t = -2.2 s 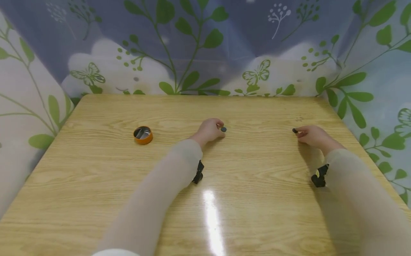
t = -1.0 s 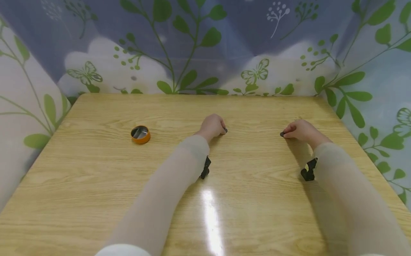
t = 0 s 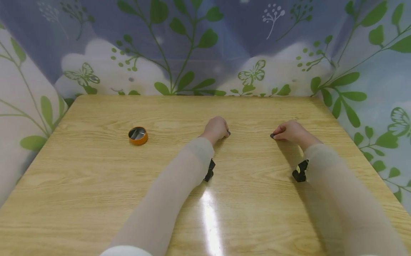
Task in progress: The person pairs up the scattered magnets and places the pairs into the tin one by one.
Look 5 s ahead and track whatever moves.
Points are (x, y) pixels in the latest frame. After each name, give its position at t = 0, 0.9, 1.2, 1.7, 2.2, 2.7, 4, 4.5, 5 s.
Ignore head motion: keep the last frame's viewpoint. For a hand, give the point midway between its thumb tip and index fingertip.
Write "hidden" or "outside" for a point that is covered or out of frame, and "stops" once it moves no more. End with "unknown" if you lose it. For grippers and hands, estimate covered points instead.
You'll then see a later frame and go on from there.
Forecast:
small dark round magnet: (229, 133) (230, 133) (230, 134) (241, 134) (248, 136) (250, 136) stops
small dark round magnet: (272, 135) (252, 134) stops
left hand: (227, 134) (227, 134) (228, 134) (237, 136) (245, 135) (247, 134) (220, 129) (203, 132) (187, 134)
right hand: (269, 136) (251, 135) stops

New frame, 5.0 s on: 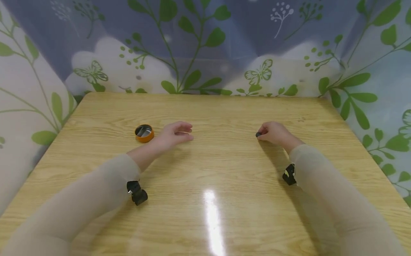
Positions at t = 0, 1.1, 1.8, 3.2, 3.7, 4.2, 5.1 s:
small dark round magnet: (258, 135) (257, 136) (258, 135) (246, 131) (233, 128) (226, 126) (208, 124)
small dark round magnet: (258, 134) (258, 134) (259, 134) (248, 129) (234, 126) (228, 126) (210, 123)
left hand: (193, 132) (143, 143) (143, 128) (145, 131) stops
right hand: (256, 136) (256, 136) (255, 136) (245, 130) (232, 128) (226, 127) (209, 124)

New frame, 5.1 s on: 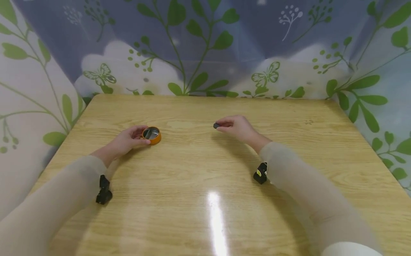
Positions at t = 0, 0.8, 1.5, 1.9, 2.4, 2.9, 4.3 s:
small dark round magnet: (215, 126) (189, 125) (175, 130) (163, 132) hidden hidden hidden
small dark round magnet: (217, 125) (191, 125) (177, 129) (165, 131) hidden hidden hidden
right hand: (216, 126) (191, 126) (178, 131) (167, 133) (156, 132) (155, 135) (168, 133)

